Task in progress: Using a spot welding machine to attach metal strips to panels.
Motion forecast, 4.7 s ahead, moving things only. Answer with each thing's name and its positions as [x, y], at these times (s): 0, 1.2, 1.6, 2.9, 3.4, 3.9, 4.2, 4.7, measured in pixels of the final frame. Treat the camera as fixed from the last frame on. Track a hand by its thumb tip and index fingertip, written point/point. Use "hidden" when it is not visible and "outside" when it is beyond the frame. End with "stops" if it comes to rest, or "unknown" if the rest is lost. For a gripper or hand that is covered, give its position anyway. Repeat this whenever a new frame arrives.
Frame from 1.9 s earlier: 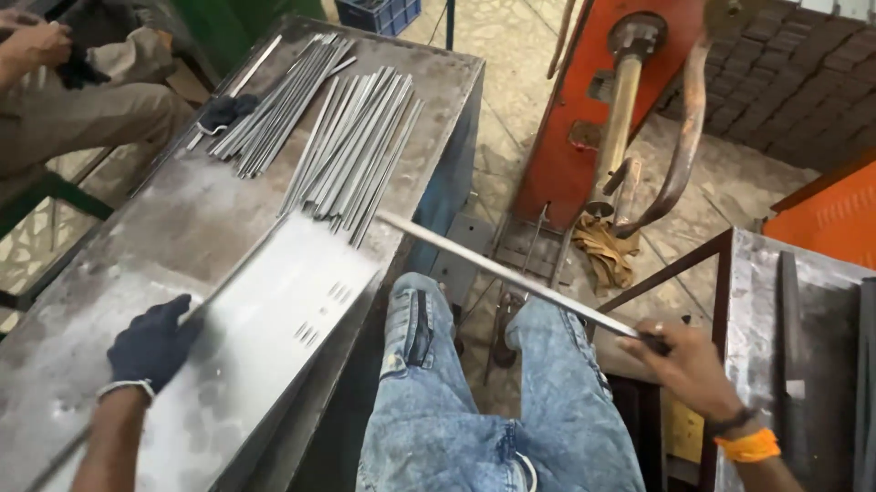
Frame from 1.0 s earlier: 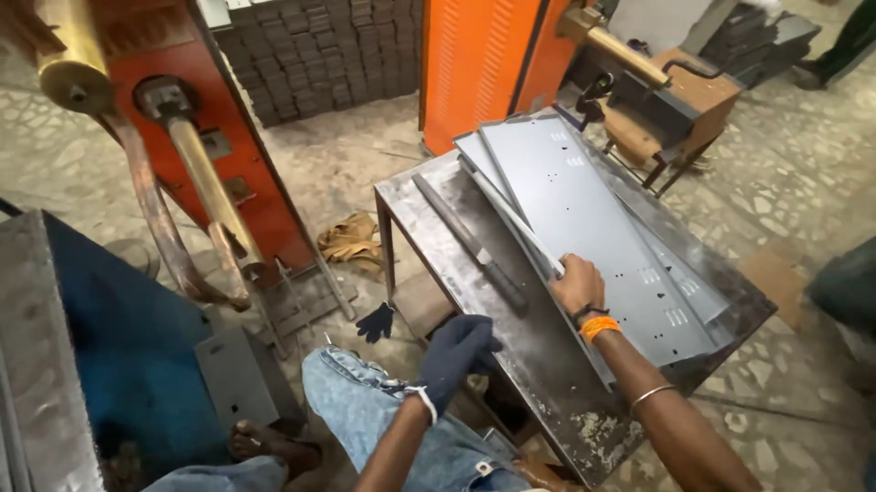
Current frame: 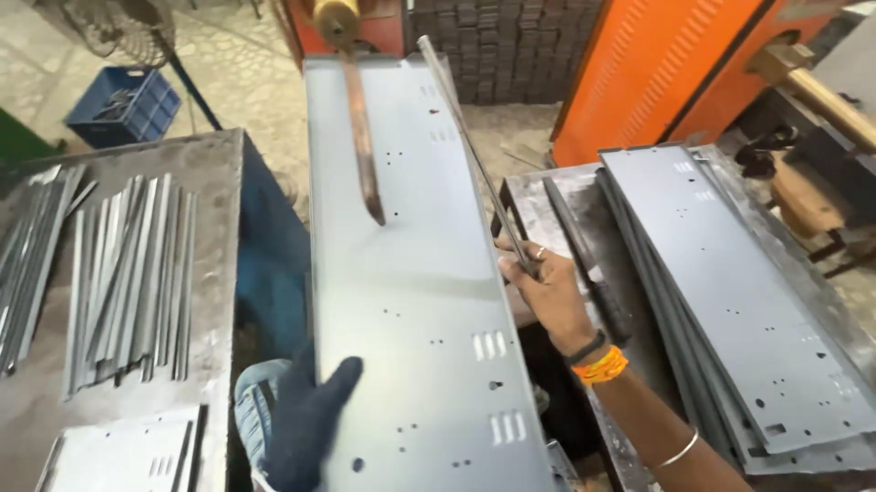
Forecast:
long metal spacer bar: [493, 198] [376, 169] [419, 168] [377, 165] [380, 169] [382, 177] [376, 174] [375, 167]
grey louvered metal panel: [408, 280] [345, 260] [372, 246] [363, 253] [363, 258] [370, 266] [374, 271] [361, 257]
thin metal strip: hidden hidden hidden hidden hidden [210, 292] [346, 223] [357, 179]
left hand: [357, 359]/[351, 335] [120, 195]/[127, 187] [173, 352]/[169, 358] [226, 375]/[210, 367] unknown
right hand: [506, 264]/[503, 247] [398, 164]/[404, 164] [420, 165]/[424, 167] [394, 162]/[396, 161] [388, 162]/[393, 163] [388, 166]/[401, 166] [389, 163]/[395, 162] [388, 163]/[389, 160]

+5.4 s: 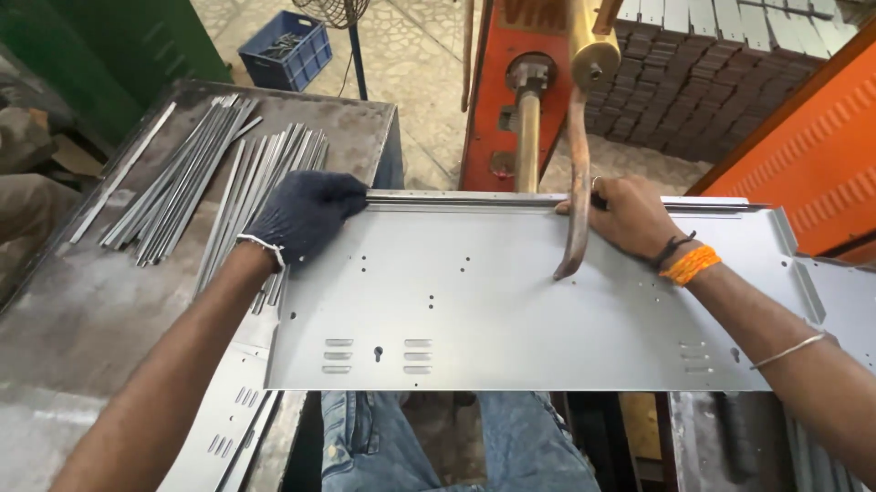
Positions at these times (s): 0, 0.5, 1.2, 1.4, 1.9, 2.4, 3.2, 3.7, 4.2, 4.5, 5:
long metal spacer bar: [547, 200] [549, 200] [565, 224] [581, 252] [590, 258] [661, 274] [727, 286] [747, 276] [728, 269] [525, 251] [482, 253]
grey louvered metal panel: [534, 294] [536, 298] [547, 333] [568, 367] [570, 372] [657, 392] [715, 399] [727, 391] [701, 380] [513, 370] [472, 367]
thin metal strip: [541, 209] [543, 211] [568, 232] [587, 261] [593, 270] [663, 282] [724, 297] [743, 287] [724, 279] [530, 263] [495, 266]
left hand: [361, 203]/[363, 195] [369, 203]/[374, 184] [374, 235]/[378, 218] [377, 259]/[382, 241] [391, 263]/[393, 247] [464, 266]/[465, 256] [528, 238]/[534, 223] [533, 221]/[544, 208] [532, 246]/[519, 222] [344, 252]/[328, 232] [491, 274]/[478, 249]
right hand: [575, 210]/[587, 207] [557, 212]/[574, 204] [590, 234]/[613, 242] [597, 262]/[619, 265] [607, 268]/[630, 266] [674, 281]/[692, 269] [736, 287]/[776, 293] [743, 283]/[794, 296] [712, 280]/[750, 282] [628, 267]/[636, 257] [612, 267]/[627, 262]

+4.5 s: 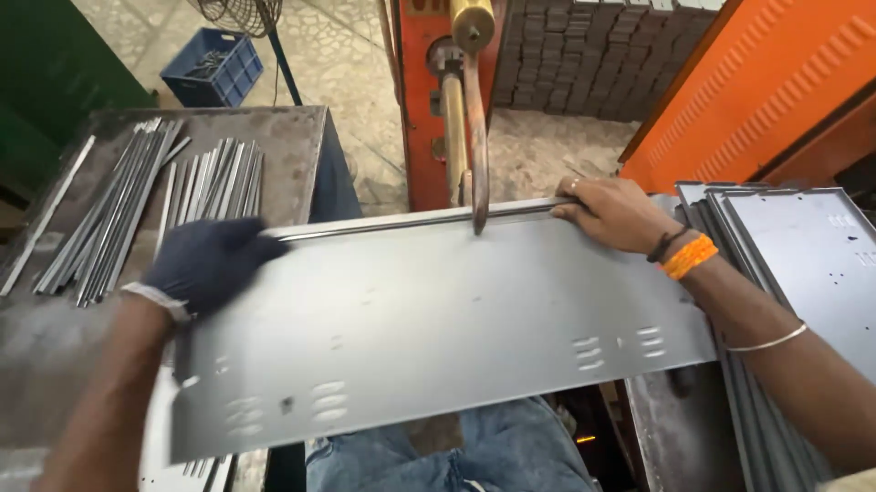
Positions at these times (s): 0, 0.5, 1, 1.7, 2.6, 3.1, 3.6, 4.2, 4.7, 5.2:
long metal spacer bar: [458, 215] [417, 223] [404, 221] [325, 253] [451, 321] [498, 315] [435, 359] [841, 369] [855, 325] [798, 291]
grey louvered metal panel: [452, 321] [414, 325] [401, 327] [310, 354] [339, 463] outside [209, 391] stops
thin metal strip: [454, 221] [421, 229] [383, 241] [330, 259] [345, 367] outside [126, 397] stops
grey louvered metal panel: [814, 280] [814, 280] [814, 280] [814, 280] [814, 280] [814, 280] [814, 280] outside outside [765, 366]
left hand: [282, 245]/[265, 229] [426, 239]/[411, 220] [449, 230]/[417, 232] [367, 259]/[330, 263] [395, 363]/[370, 345] [108, 458]/[108, 455] [379, 347]/[398, 347] [682, 380]/[678, 388] [696, 377]/[689, 382] [646, 338]/[649, 316]
right hand: [556, 213]/[563, 202] [540, 215]/[554, 209] [526, 214]/[533, 207] [526, 229]/[517, 221] [519, 327]/[525, 304] [564, 332]/[572, 322] [509, 375]/[527, 372] [806, 352]/[848, 352] [817, 328]/[840, 322] [781, 301]/[791, 297]

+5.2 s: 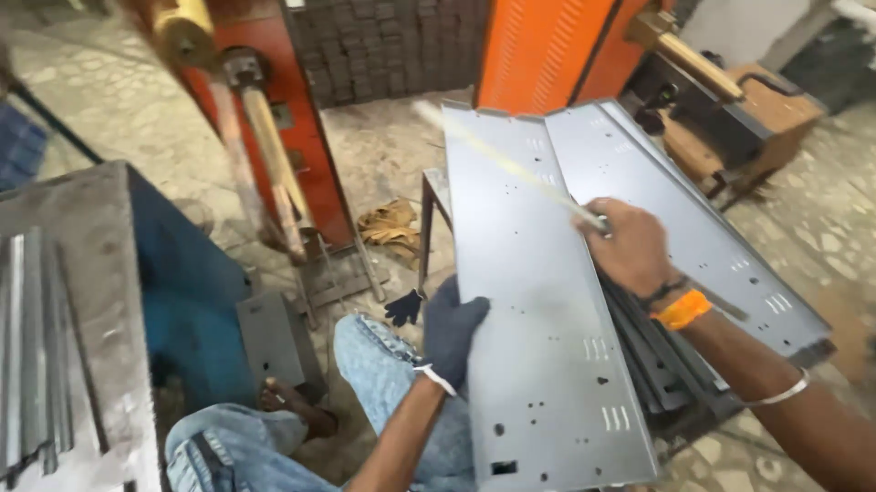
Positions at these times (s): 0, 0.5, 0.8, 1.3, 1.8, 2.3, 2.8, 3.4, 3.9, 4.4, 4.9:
long metal spacer bar: [582, 215] [422, 193] [480, 196] [285, 204] [298, 171] [321, 163] [305, 163] [266, 176] [271, 179] [244, 186] [247, 183]
grey louvered metal panel: [541, 301] [290, 320] [232, 337] [214, 291] [266, 267] [250, 251] [260, 261] [275, 271] [251, 274] [245, 271] [239, 271]
thin metal strip: hidden hidden hidden hidden hidden hidden hidden [126, 329] [249, 197] stops
left hand: [484, 303]/[484, 281] [254, 346]/[251, 316] [180, 325]/[173, 301] [133, 302]/[93, 224] outside [112, 420]/[102, 431] [113, 468]/[139, 454] outside [102, 247]/[78, 242] [28, 280]/[30, 254] [26, 272]/[27, 248]
right hand: [572, 228]/[580, 221] [441, 240]/[431, 236] [489, 200]/[489, 200] [300, 201]/[307, 184] [311, 165]/[324, 164] [333, 173]/[346, 166] [315, 166]/[322, 159] [289, 168]/[295, 160] [294, 174]/[300, 168] [295, 172]/[296, 168] [302, 171]/[314, 171]

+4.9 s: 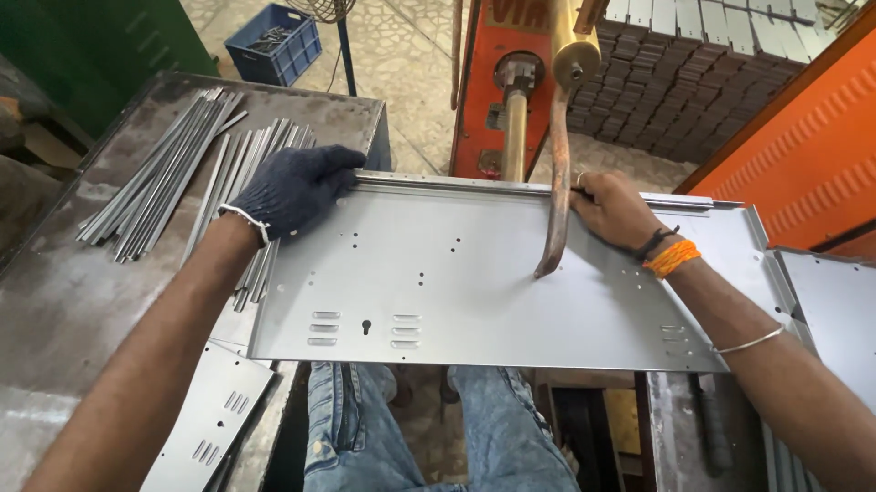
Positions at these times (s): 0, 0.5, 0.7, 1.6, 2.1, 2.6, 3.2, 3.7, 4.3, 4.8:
long metal spacer bar: [534, 189] [539, 189] [552, 214] [628, 266] [670, 295] [715, 282] [718, 292] [525, 249] [464, 250] [414, 253]
grey louvered metal panel: [520, 276] [518, 281] [529, 318] [622, 387] [668, 415] [702, 396] [707, 404] [517, 378] [452, 367] [392, 390]
thin metal strip: [528, 197] [537, 197] [552, 224] [634, 281] [679, 309] [718, 295] [719, 301] [539, 270] [477, 264] [427, 275]
left hand: [354, 179]/[360, 160] [356, 191]/[360, 179] [358, 221]/[367, 203] [439, 257]/[441, 244] [484, 269]/[482, 254] [519, 222]/[522, 192] [522, 242]/[529, 212] [362, 249]/[339, 229] [513, 266]/[491, 256] [474, 271]/[435, 261]
right hand: [572, 197]/[580, 201] [570, 195]/[579, 198] [579, 220]/[598, 228] [634, 275]/[654, 265] [668, 304]/[695, 293] [718, 287]/[751, 290] [724, 297]/[755, 294] [628, 270]/[644, 262] [573, 265]/[594, 271] [572, 271]/[579, 261]

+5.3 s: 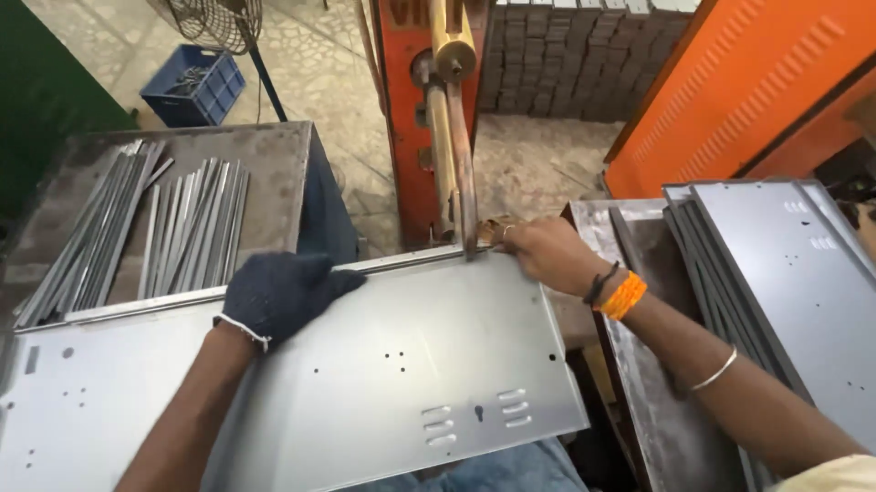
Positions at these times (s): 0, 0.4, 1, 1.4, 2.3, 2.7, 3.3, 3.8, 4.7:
long metal spacer bar: [301, 279] [344, 303] [444, 340] [595, 313] [581, 389] [803, 372] [719, 337] [702, 265] [554, 195]
grey louvered metal panel: [301, 383] [347, 422] [383, 480] outside [215, 441] stops
thin metal strip: [301, 286] [348, 316] [413, 373] [318, 398] [119, 451] hidden hidden hidden hidden
grey louvered metal panel: [801, 287] [801, 287] [801, 287] [801, 287] [801, 287] outside [842, 367] [715, 349] [439, 263]
left hand: [359, 278]/[321, 286] [388, 304]/[349, 310] [427, 371]/[406, 349] [290, 376]/[277, 382] [529, 355]/[545, 368] [657, 377]/[655, 385] [707, 379]/[707, 374] [573, 329]/[568, 304] [339, 247]/[312, 180]
right hand: [518, 244]/[501, 241] [521, 261]/[521, 250] [459, 355]/[462, 319] [622, 338]/[630, 324] [574, 402]/[585, 385] [775, 354]/[799, 347] [709, 353]/[717, 351] [721, 289]/[707, 284] [551, 201]/[549, 193]

